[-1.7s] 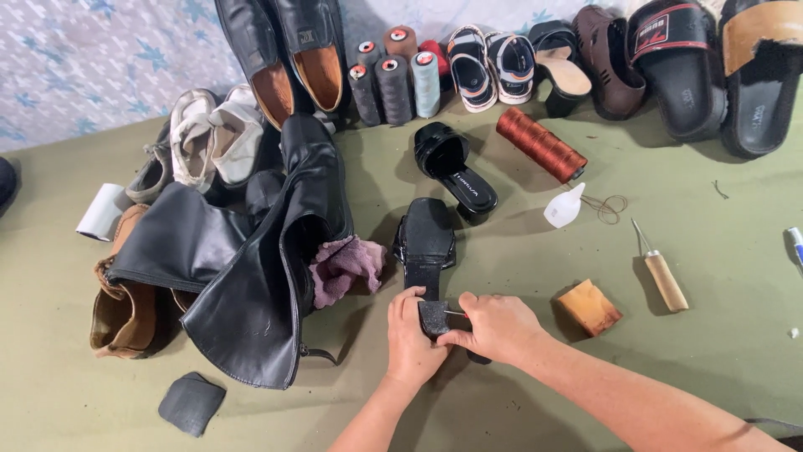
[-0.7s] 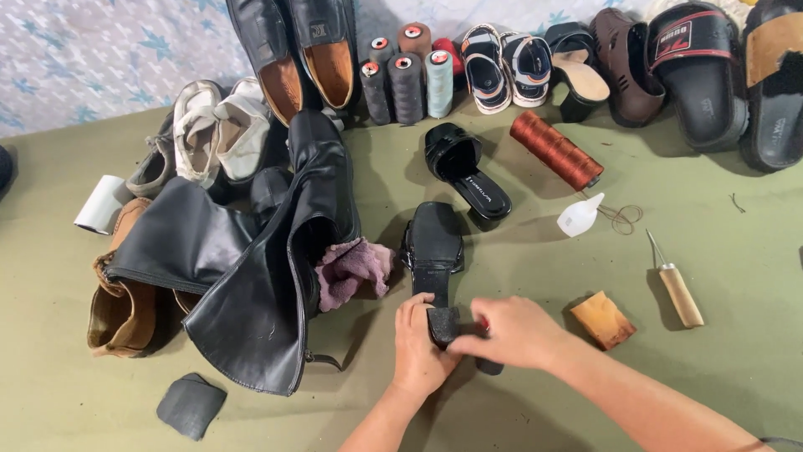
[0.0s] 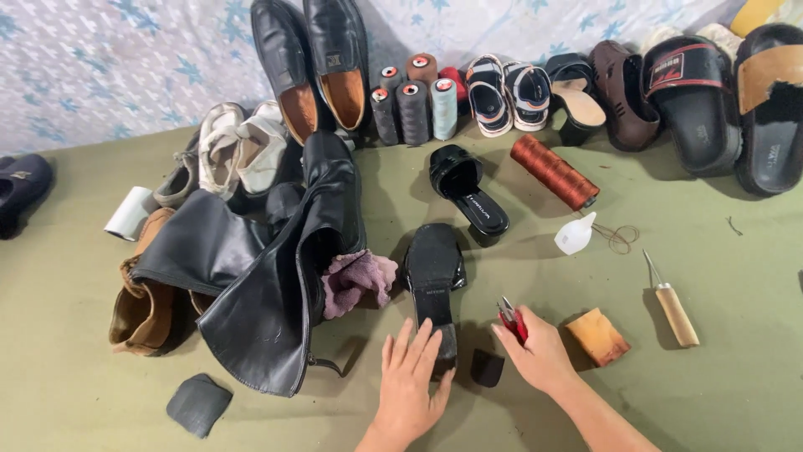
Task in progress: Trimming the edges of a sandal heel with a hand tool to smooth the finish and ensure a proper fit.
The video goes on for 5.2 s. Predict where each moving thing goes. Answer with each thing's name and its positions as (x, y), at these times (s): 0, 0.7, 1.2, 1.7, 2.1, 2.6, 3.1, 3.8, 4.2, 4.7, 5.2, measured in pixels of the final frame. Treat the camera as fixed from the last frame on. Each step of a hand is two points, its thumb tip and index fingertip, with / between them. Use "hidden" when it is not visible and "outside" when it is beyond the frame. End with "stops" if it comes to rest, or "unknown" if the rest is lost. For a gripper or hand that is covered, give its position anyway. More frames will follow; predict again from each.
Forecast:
black block-heeled sandal: (434, 291) (437, 306) (436, 305) (436, 305) (436, 305) (436, 305) (436, 305) (444, 296) (419, 299) (428, 300) (428, 302)
red thread snips: (513, 323) (511, 323) (517, 319) (504, 412) (505, 416) (510, 411) (537, 381) (503, 354) (509, 340) (529, 354) (531, 352)
left hand: (448, 370)/(440, 333) (451, 387)/(460, 389) (440, 370)/(437, 336) (417, 367)/(432, 332) (401, 367)/(444, 340) (405, 368)/(451, 343) (442, 391)/(446, 387) (474, 392)/(465, 333) (477, 370)/(440, 336) (473, 366)/(468, 352) (447, 350)/(457, 335)
right hand: (497, 326)/(518, 339) (496, 329)/(507, 327) (503, 326)/(511, 310) (489, 392)/(474, 351) (484, 398)/(467, 348) (489, 390)/(469, 355) (527, 346)/(505, 338) (491, 359)/(502, 373) (503, 345)/(493, 350) (516, 333)/(509, 338) (520, 335)/(512, 332)

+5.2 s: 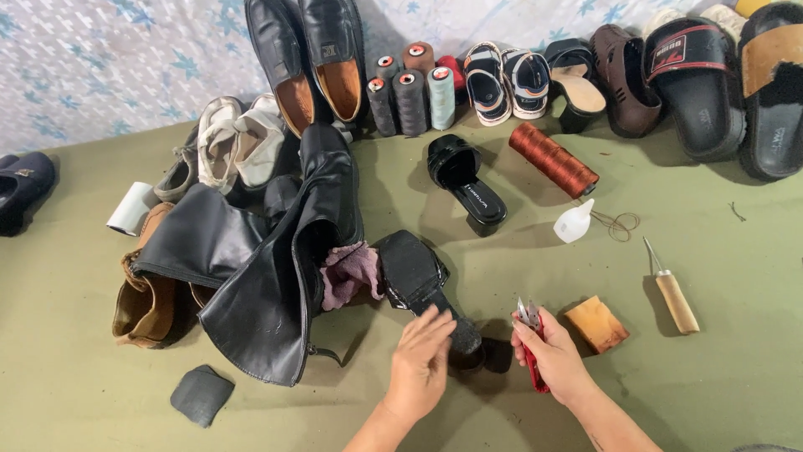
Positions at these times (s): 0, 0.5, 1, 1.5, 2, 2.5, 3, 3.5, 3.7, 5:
black block-heeled sandal: (427, 293) (428, 285) (420, 280) (420, 279) (422, 278) (424, 275) (440, 272) (441, 271) (440, 270) (446, 269)
red thread snips: (531, 342) (503, 325) (491, 303) (486, 306) (486, 306) (484, 334) (480, 314) (480, 315) (480, 303) (473, 309)
left hand: (445, 341)/(455, 325) (487, 368)/(466, 315) (479, 349)/(452, 314) (478, 349)/(452, 320) (477, 346)/(452, 317) (472, 346)/(447, 323) (468, 355)/(448, 327) (464, 359)/(450, 318) (472, 354)/(447, 314) (458, 353)/(442, 315)
right hand: (519, 325)/(511, 322) (510, 331)/(496, 329) (471, 341)/(504, 307) (469, 345)/(504, 310) (470, 341)/(501, 306) (471, 340)/(503, 330) (466, 350)/(496, 314) (464, 352)/(496, 317) (469, 354)/(495, 306) (461, 341)/(493, 316)

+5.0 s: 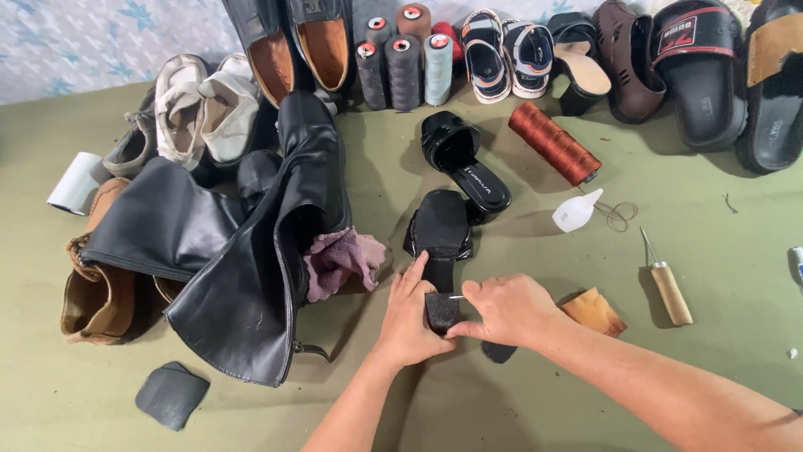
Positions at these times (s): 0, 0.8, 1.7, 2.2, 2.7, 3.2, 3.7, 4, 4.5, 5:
red thread snips: (467, 298) (465, 302) (464, 316) (463, 297) (462, 313) (463, 316) (462, 301) (464, 305) (465, 296) (463, 321)
right hand: (454, 331)/(486, 305) (455, 330)/(483, 307) (455, 331)/(481, 316) (453, 330)/(481, 304) (455, 333)/(479, 309) (457, 330)/(481, 316) (450, 330)/(481, 309) (453, 330)/(481, 312) (449, 333)/(475, 303) (454, 334)/(470, 319)

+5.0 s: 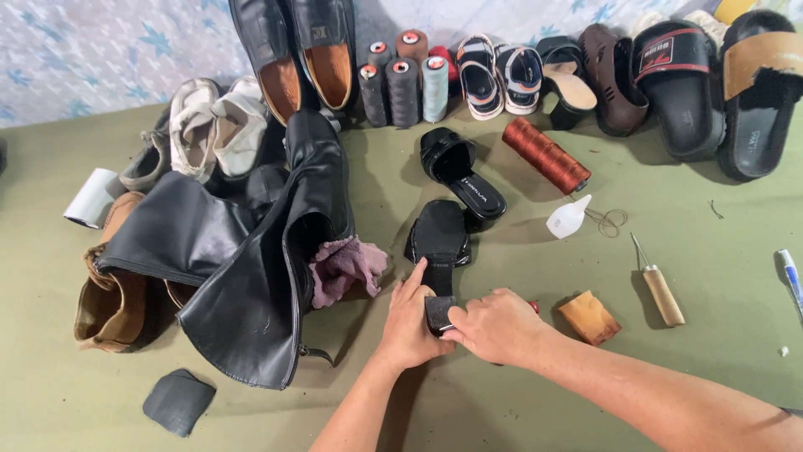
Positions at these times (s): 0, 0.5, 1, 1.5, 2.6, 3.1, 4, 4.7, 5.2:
black block-heeled sandal: (439, 262) (438, 261) (438, 262) (438, 261) (432, 261) (404, 261) stops
red thread snips: (462, 324) (458, 303) (463, 315) (463, 309) (460, 301) (461, 293) (462, 300) (458, 307) (457, 306)
left hand: (450, 346)/(433, 308) (451, 347)/(434, 307) (452, 347)/(434, 307) (451, 345)/(433, 308) (455, 337)/(430, 311) (453, 331)/(421, 293) (444, 325)/(418, 294) (449, 321)/(418, 296) (451, 322)/(418, 295)
right hand: (453, 336)/(469, 322) (449, 336)/(474, 308) (456, 332)/(476, 318) (453, 331)/(478, 315) (440, 341)/(474, 305) (439, 328)/(477, 300) (439, 325)/(472, 299) (440, 325)/(473, 308) (442, 324)/(472, 307)

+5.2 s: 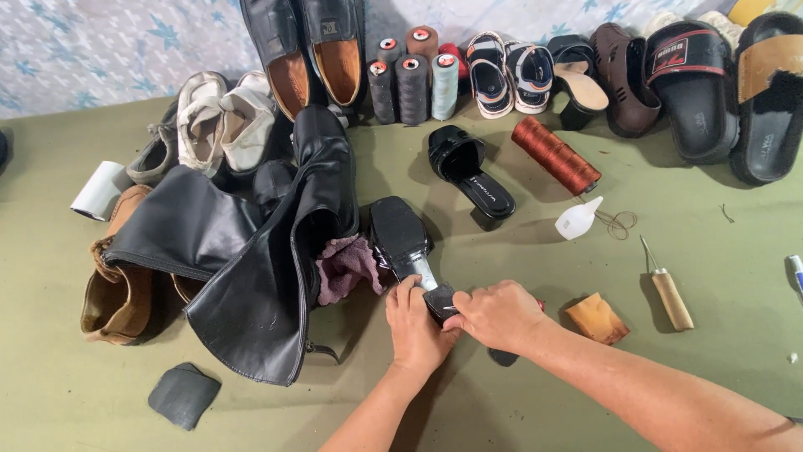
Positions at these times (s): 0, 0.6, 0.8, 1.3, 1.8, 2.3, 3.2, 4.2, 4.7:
red thread snips: (463, 308) (465, 302) (463, 310) (462, 325) (466, 309) (514, 303) (518, 302) (525, 304) (531, 308)
left hand: (457, 323)/(424, 296) (453, 321)/(424, 295) (450, 321)/(423, 294) (438, 320)/(422, 293) (458, 322)/(427, 291) (470, 319)/(434, 277) (450, 323)/(437, 298) (405, 313)/(407, 307) (411, 328)/(410, 294)
right hand: (448, 325)/(478, 308) (446, 321)/(477, 303) (445, 321)/(474, 310) (443, 333)/(472, 323) (451, 320)/(482, 313) (502, 300)/(507, 318) (503, 304)/(524, 320) (507, 300)/(517, 316) (511, 297)/(519, 315)

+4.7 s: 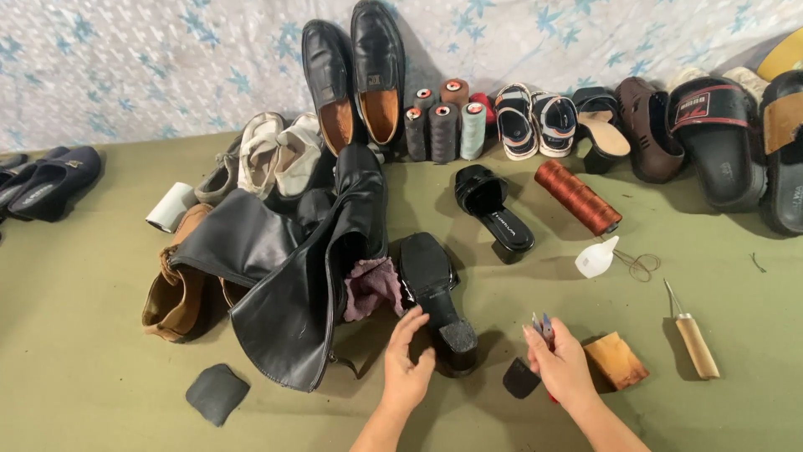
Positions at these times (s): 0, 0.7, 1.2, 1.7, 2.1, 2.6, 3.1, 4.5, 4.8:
black block-heeled sandal: (435, 299) (436, 296) (441, 292) (411, 293) (405, 283) stops
red thread snips: (547, 342) (497, 330) (517, 338) (526, 311) (492, 313) (488, 310) (485, 316) (499, 305) (488, 309)
left hand: (428, 350)/(429, 318) (396, 293)/(410, 296) (436, 285)/(454, 287) (447, 301)/(446, 300) (424, 285)/(430, 280) stops
right hand: (527, 330)/(535, 348) (469, 340)/(480, 329) (490, 345)/(501, 338) (518, 313)/(514, 315) (488, 318)/(491, 323) (466, 328)/(499, 323) (469, 325)/(498, 325) (470, 333)/(510, 314) (461, 333)/(499, 321)

